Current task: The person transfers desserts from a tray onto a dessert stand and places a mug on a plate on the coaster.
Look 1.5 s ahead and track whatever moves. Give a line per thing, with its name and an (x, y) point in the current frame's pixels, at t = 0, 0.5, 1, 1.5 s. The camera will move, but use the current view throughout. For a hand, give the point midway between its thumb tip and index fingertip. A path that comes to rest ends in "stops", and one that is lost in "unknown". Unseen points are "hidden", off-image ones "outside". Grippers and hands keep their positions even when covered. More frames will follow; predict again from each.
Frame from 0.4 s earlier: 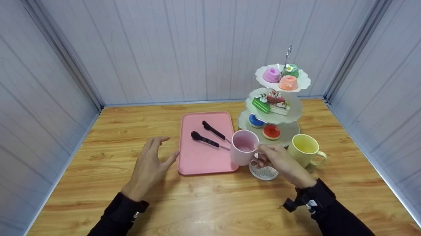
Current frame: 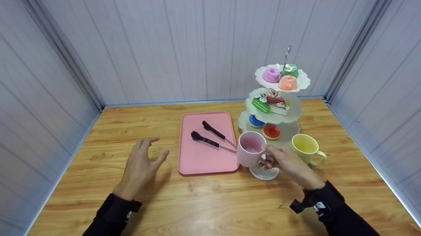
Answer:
pink mug: (251, 149) (259, 152) (265, 154) (264, 156)
left hand: (160, 145) (151, 145) (145, 145) (143, 144)
right hand: (265, 153) (275, 155) (279, 157) (278, 158)

